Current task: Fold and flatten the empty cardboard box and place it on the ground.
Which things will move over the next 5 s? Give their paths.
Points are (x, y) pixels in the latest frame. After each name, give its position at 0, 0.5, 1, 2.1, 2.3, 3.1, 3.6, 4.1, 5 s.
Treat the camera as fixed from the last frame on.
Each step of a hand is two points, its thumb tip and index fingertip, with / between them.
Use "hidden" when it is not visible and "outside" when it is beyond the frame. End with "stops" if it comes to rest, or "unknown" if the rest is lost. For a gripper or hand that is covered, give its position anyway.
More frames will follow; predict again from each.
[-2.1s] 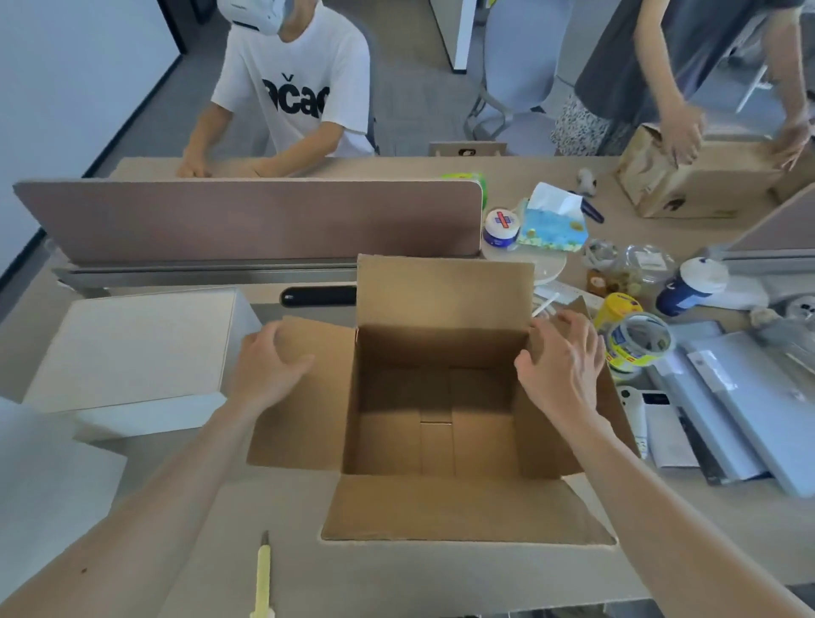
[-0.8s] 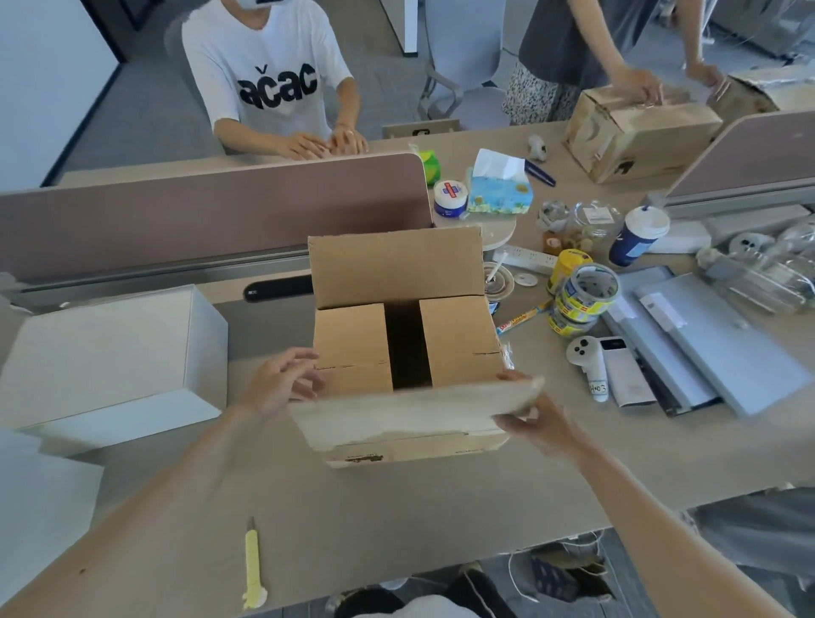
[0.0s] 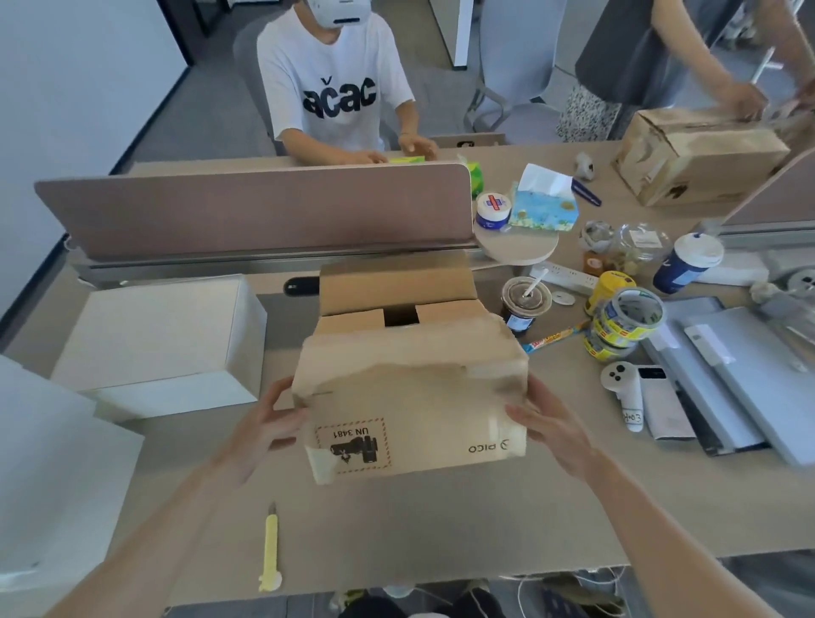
brown cardboard box: (410, 380) (417, 401) (413, 416) (418, 375) (417, 404) (419, 416) stops
yellow utility knife: (270, 548) (270, 548) (270, 548) (270, 548) (270, 548) (270, 548) (270, 548) (271, 471) (340, 421)
left hand: (314, 417)/(307, 380) (329, 430)/(322, 358) (323, 336)/(323, 322) (331, 340)/(329, 366) (331, 362)/(328, 387) (284, 451)/(276, 466) (273, 528)/(256, 545) (273, 448)/(273, 461) (324, 407)/(304, 395)
right hand: (506, 411)/(499, 370) (511, 353)/(513, 328) (494, 346)/(497, 321) (483, 345)/(498, 330) (479, 364)/(494, 354) (395, 407)/(394, 373) (362, 446)/(366, 416) (362, 429)/(362, 417) (333, 401)/(331, 410)

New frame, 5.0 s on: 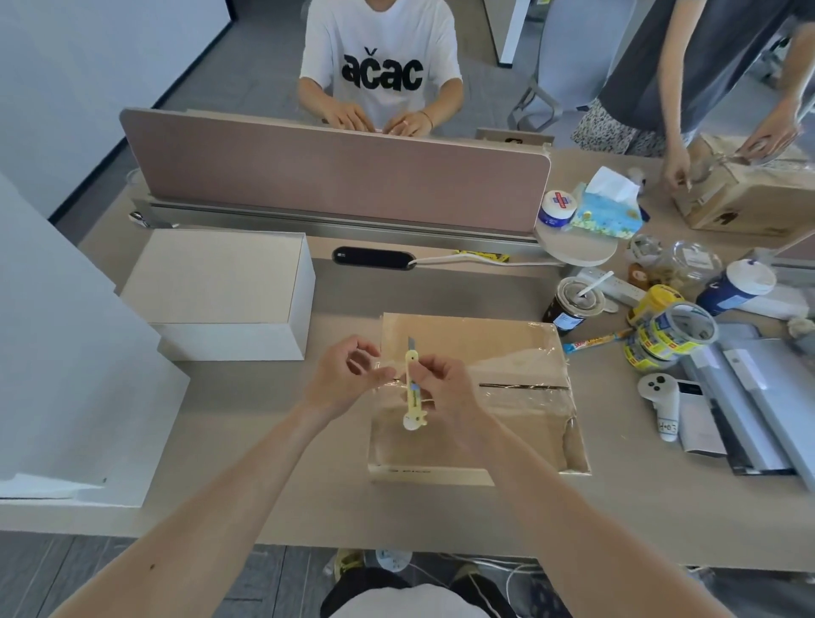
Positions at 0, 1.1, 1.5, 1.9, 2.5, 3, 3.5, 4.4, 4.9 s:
yellow utility knife: (413, 386) (411, 382) (499, 384) (525, 388) (581, 385) (592, 390) (593, 385) (590, 401) (590, 417)
left hand: (399, 371)/(377, 357) (394, 405)/(389, 353) (393, 406)/(389, 353) (456, 395)/(444, 347) (508, 410)/(498, 342) (510, 410)/(496, 341) (512, 390)/(523, 330) (507, 381)/(519, 324) (500, 383)/(515, 325)
right hand: (408, 367)/(406, 375) (424, 373)/(427, 385) (516, 376)/(515, 391) (542, 380)/(534, 392) (594, 379)/(592, 389) (602, 384)/(596, 392) (601, 396)/(589, 401) (594, 413)/(583, 420) (603, 432)/(600, 449)

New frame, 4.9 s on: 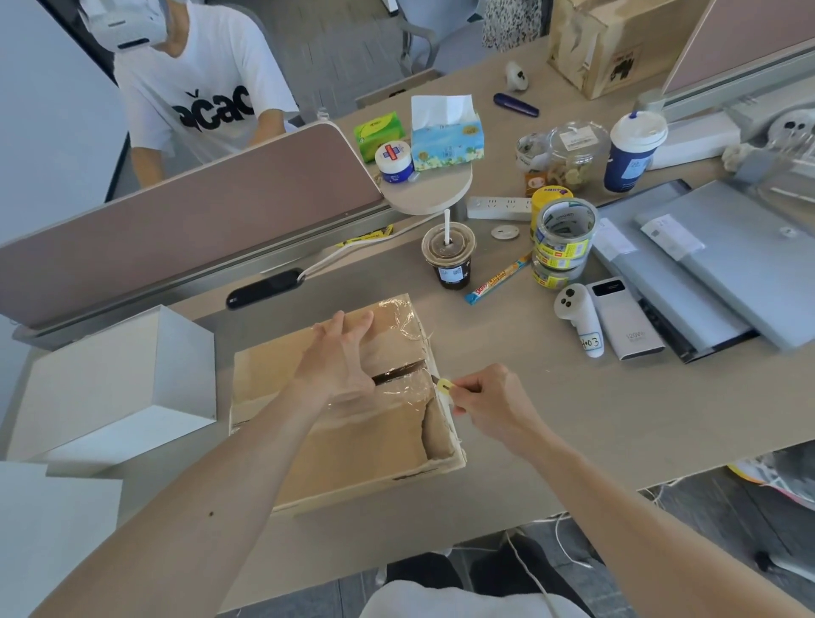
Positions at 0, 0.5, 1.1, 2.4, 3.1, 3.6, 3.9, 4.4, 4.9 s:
yellow utility knife: (444, 386) (458, 401) (351, 383) (211, 426) (203, 426) (212, 426) (206, 434) (212, 458) (205, 491)
left hand: (362, 382)/(365, 313) (361, 384)/(365, 313) (338, 382)/(354, 380) (216, 421)/(228, 432) (209, 419)/(216, 439) (216, 429)/(217, 445) (210, 434)/(214, 453) (219, 457)/(223, 472) (208, 489)/(218, 496)
right hand: (467, 394)/(470, 414) (477, 408)/(471, 422) (358, 372)/(361, 400) (253, 516)/(265, 421) (249, 516)/(264, 419) (243, 516)/(268, 419) (245, 518)/(269, 422) (235, 520)/(270, 422) (234, 520)/(268, 421)

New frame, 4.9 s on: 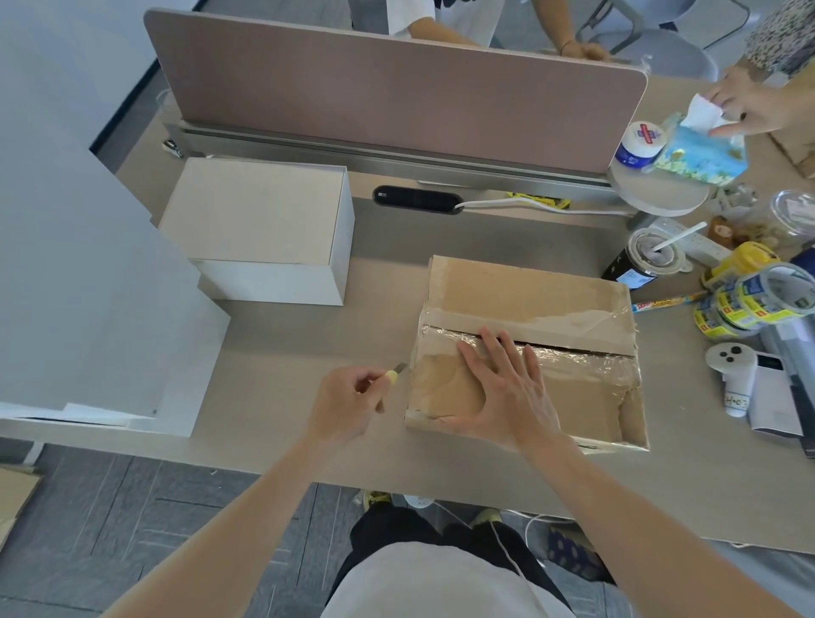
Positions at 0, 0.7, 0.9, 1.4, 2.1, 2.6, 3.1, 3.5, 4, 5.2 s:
brown cardboard box: (528, 354) (528, 354) (528, 354) (528, 354) (530, 352) (525, 390) (525, 381) (520, 362) (519, 366) (533, 368)
yellow utility knife: (391, 376) (352, 446) (368, 437) stops
left hand: (387, 374)/(392, 385) (354, 434)/(349, 440) (362, 383)/(351, 395) (469, 320)/(484, 261) (471, 311)/(483, 252) (484, 352)/(488, 262) (488, 281)/(491, 268) (486, 202)/(475, 176) (501, 279)/(486, 240) (439, 273)/(420, 258)
right hand: (434, 418)/(462, 339) (437, 419)/(464, 340) (447, 410)/(474, 345) (488, 391)/(512, 344) (538, 366)/(570, 374) (561, 412)/(600, 383) (552, 402)/(606, 368) (553, 407)/(602, 369) (554, 409)/(602, 363) (697, 397)/(673, 423)

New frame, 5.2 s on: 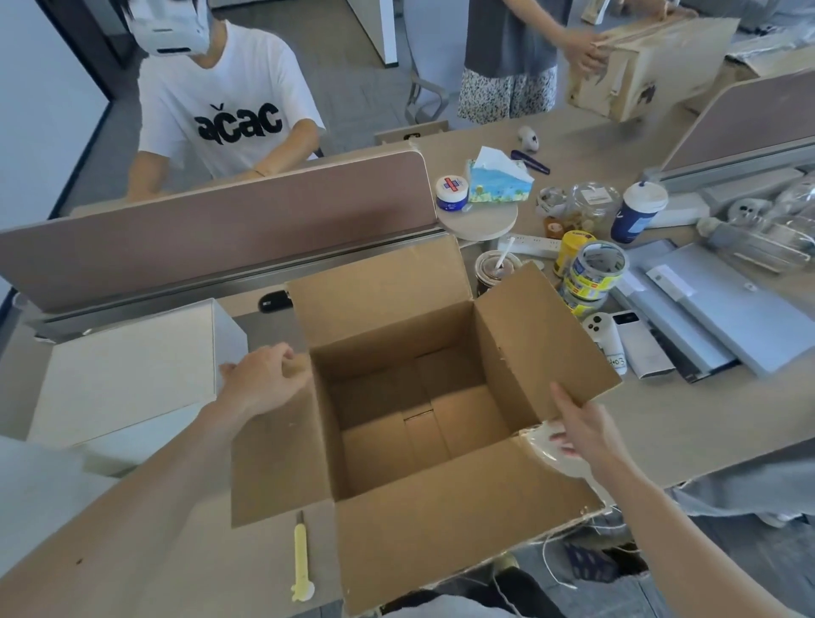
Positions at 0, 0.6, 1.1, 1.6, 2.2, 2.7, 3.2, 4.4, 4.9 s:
brown cardboard box: (420, 414) (412, 411) (404, 379) (396, 353) (397, 323) (400, 319) (403, 340) (366, 363) (362, 368)
left hand: (311, 364)/(294, 356) (311, 326)/(296, 350) (281, 280)/(274, 299) (246, 239)/(230, 270) (234, 216)/(220, 239) (323, 225)/(303, 250) (342, 264)/(330, 275) (371, 308)/(378, 285) (315, 337)/(315, 293)
right hand: (553, 381)/(552, 409) (541, 405)/(546, 441) (554, 385)/(565, 439) (558, 359)/(575, 409) (570, 324)/(590, 367) (523, 287)/(550, 333) (507, 274)/(509, 292) (410, 341)/(422, 310) (460, 362)/(457, 377)

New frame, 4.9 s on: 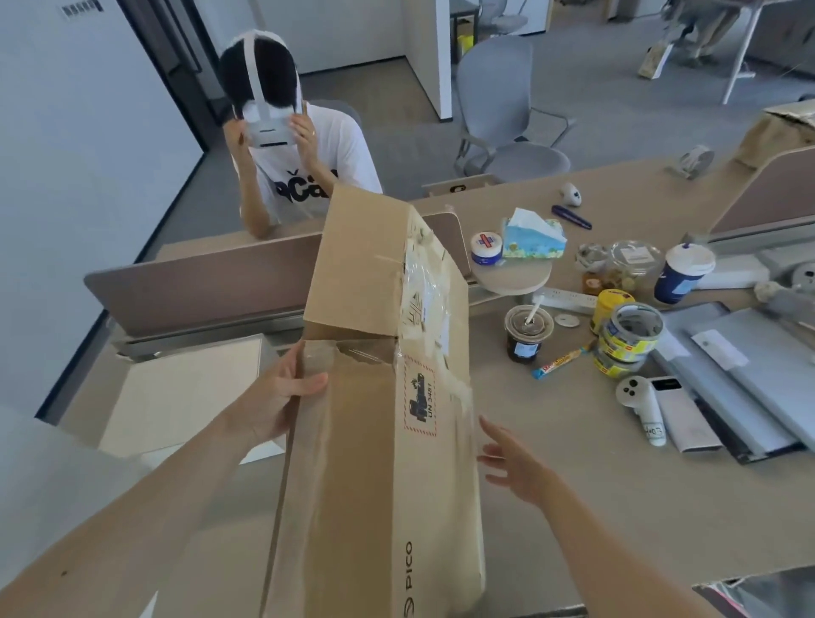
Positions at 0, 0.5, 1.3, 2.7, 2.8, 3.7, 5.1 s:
brown cardboard box: (382, 414) (387, 427) (452, 486) (444, 469) stops
left hand: (340, 383)/(345, 342) (311, 394)/(313, 359) (349, 475)/(341, 462) (393, 369)/(383, 357) (394, 376)/(384, 362) (409, 432)/(396, 409) (412, 506)/(403, 482)
right hand: (475, 418)/(478, 430) (473, 426)/(475, 448) (534, 467)/(544, 470) (456, 364)/(464, 346) (463, 371)/(469, 357) (465, 418)/(477, 394) (485, 499)/(493, 467)

